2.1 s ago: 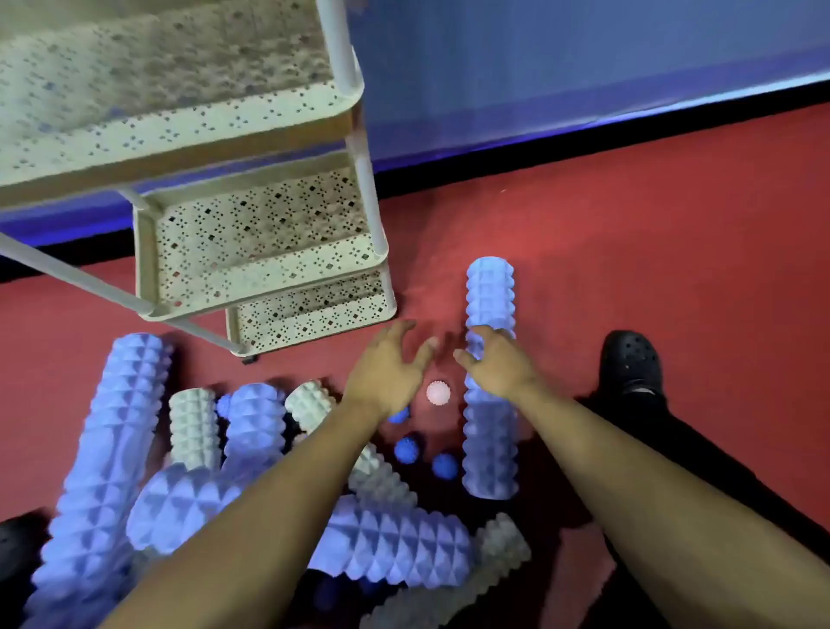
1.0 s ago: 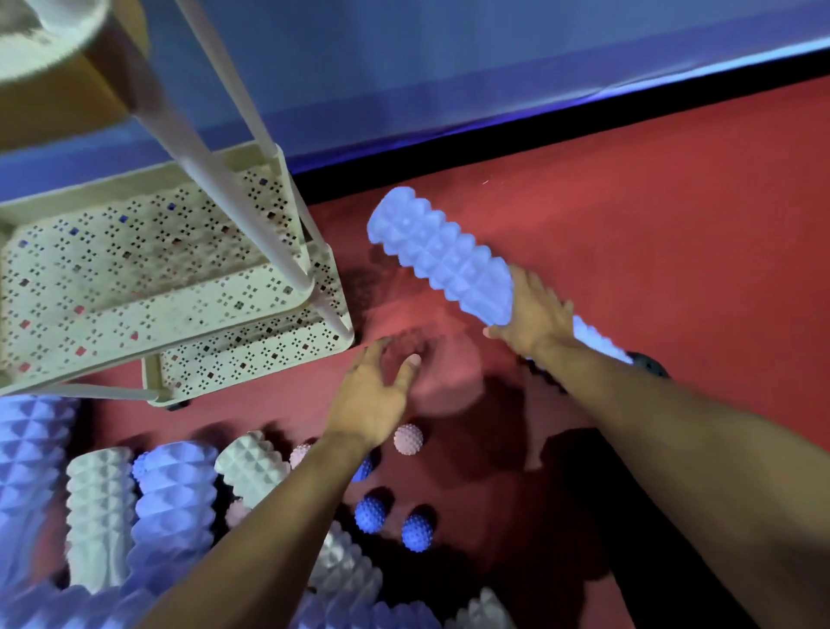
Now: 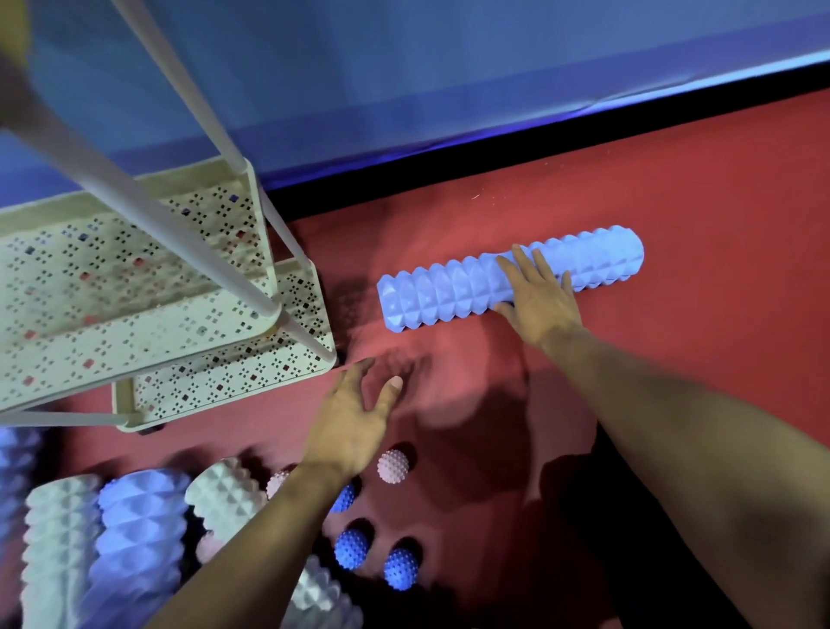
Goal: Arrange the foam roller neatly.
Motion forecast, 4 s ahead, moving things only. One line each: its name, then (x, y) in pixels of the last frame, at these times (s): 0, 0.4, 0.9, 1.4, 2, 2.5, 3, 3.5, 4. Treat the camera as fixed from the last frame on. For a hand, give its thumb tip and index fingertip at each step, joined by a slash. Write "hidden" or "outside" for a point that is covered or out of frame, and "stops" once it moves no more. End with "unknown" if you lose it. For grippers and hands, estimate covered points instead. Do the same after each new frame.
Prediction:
long blue foam roller: outside outside outside outside outside (391, 613) (529, 382) (526, 342) (524, 332)
left hand: (396, 376)/(372, 354) (262, 524)/(240, 477) outside outside outside outside/(138, 576) (361, 408)/(361, 397) (412, 362)/(413, 356) (407, 350)/(403, 350)
right hand: (498, 302)/(507, 258) (440, 421)/(454, 355) outside outside outside outside/(396, 572) (520, 444)/(505, 341) (534, 363)/(548, 299) (559, 335)/(611, 286)

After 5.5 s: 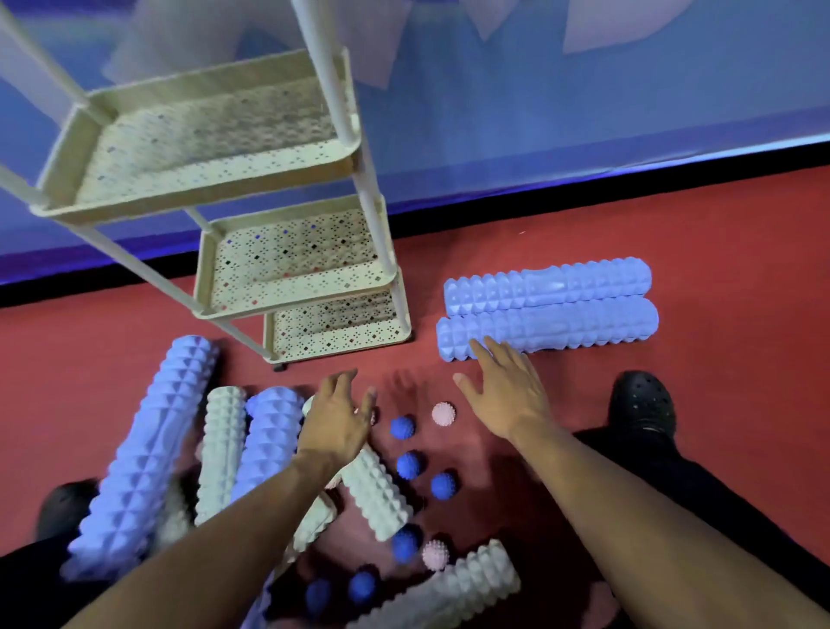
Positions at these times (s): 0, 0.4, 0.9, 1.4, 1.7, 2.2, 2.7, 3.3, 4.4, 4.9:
long blue foam roller: (145, 454) (145, 454) (170, 444) (182, 444) (140, 452) outside outside (485, 296) hidden (559, 368)
left hand: (371, 389)/(354, 372) (209, 494)/(178, 478) (120, 510)/(76, 510) (140, 503)/(100, 518) (85, 507)/(76, 534) outside outside (293, 597)/(241, 409) unknown
right hand: (458, 372)/(475, 337) (305, 459)/(326, 406) (221, 482)/(244, 432) (217, 486)/(238, 437) (188, 486)/(209, 429) outside outside (341, 348)/(416, 340) unknown

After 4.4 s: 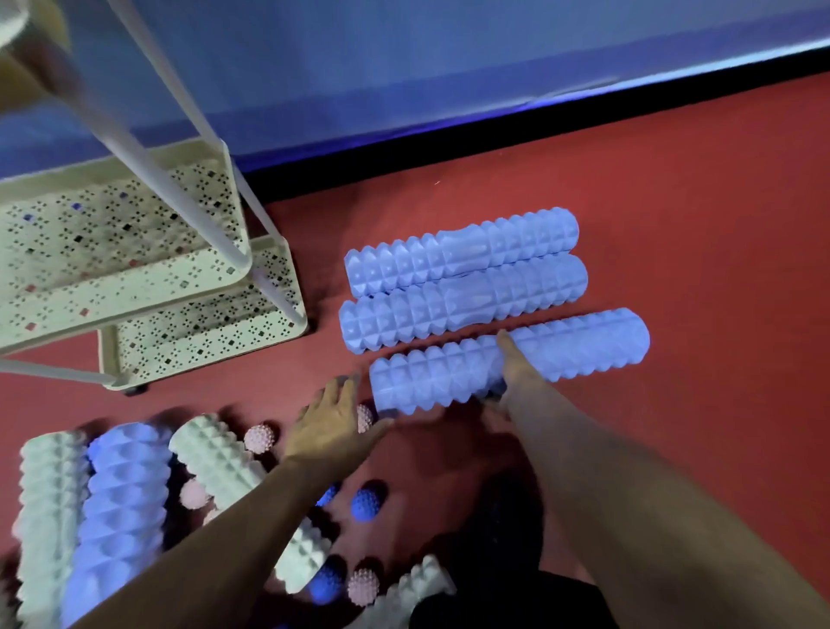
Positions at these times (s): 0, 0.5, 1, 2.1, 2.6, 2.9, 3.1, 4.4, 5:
long blue foam roller: (119, 532) (119, 532) (119, 532) (123, 614) outside outside outside (423, 380) (479, 265)

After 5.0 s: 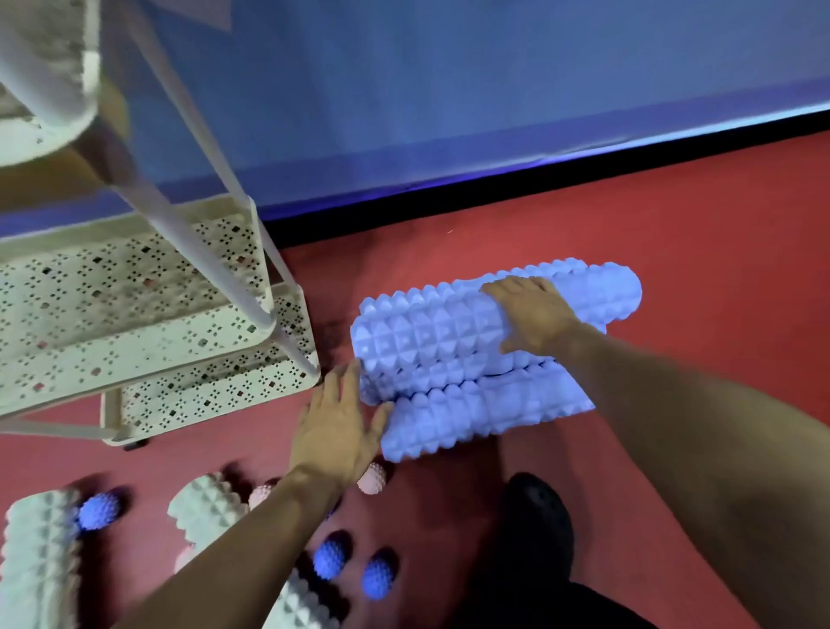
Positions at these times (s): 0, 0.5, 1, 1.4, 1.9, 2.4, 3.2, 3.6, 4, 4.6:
short pale green foam roller: outside outside outside outside outside outside outside outside outside (471, 557)
left hand: (387, 401)/(356, 357) (390, 406)/(355, 362) (219, 567)/(172, 491) outside outside outside outside outside outside (326, 609)/(311, 579)
right hand: (500, 352)/(485, 289) (487, 337)/(482, 277) (358, 481)/(362, 400) outside outside outside outside outside unknown

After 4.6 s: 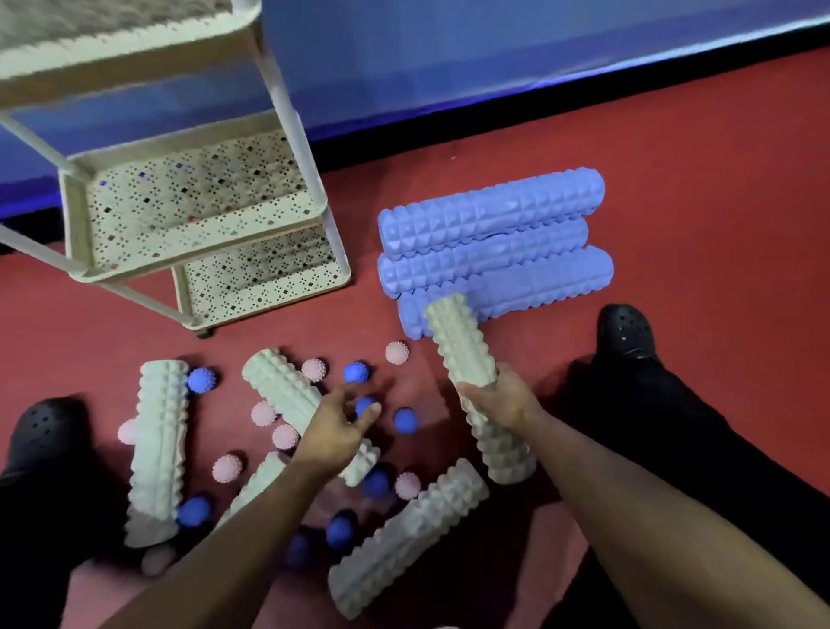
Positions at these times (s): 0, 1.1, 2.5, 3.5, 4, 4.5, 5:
short pale green foam roller: (479, 386) (474, 408) (467, 412) stops
short pale green foam roller: (407, 537) (407, 537) (414, 476) (534, 399) (508, 400) (501, 400) (500, 396)
left hand: (377, 405)/(365, 391) (339, 423)/(301, 426) (450, 433)/(429, 407) (448, 365)/(427, 375) (464, 378)/(444, 382) (458, 381)/(449, 379) (423, 394)/(400, 378)
right hand: (458, 388)/(478, 380) (466, 399)/(484, 394) (456, 417)/(466, 392) (512, 394)/(521, 380) (493, 400)/(504, 386) (488, 395)/(507, 391) (466, 396)/(474, 377)

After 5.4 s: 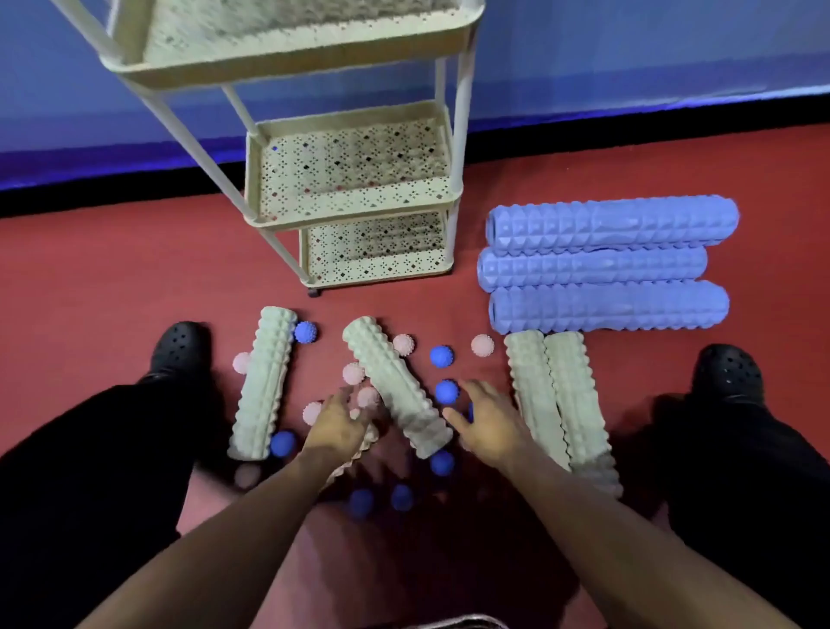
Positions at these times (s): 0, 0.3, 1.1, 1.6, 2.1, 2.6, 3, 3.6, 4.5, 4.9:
short pale green foam roller: (348, 454) (305, 461) (303, 453) (463, 407) (626, 393) (645, 411) (624, 410) (622, 414) (624, 407) (624, 407)
left hand: (373, 405)/(354, 389) (360, 441)/(341, 419) (354, 416)/(333, 393) (489, 341)/(469, 314) (632, 339)/(592, 332) (569, 370)/(538, 365) (563, 371)/(549, 374) (559, 378)/(553, 378) (400, 393)/(377, 365) (346, 392)/(324, 368)
right hand: (447, 409)/(460, 382) (394, 425)/(406, 393) (386, 419)/(397, 375) (464, 412)/(481, 349) (592, 404)/(615, 369) (622, 395)/(642, 390) (604, 397)/(623, 394) (602, 403)/(623, 397) (476, 386)/(484, 347) (401, 387)/(410, 351)

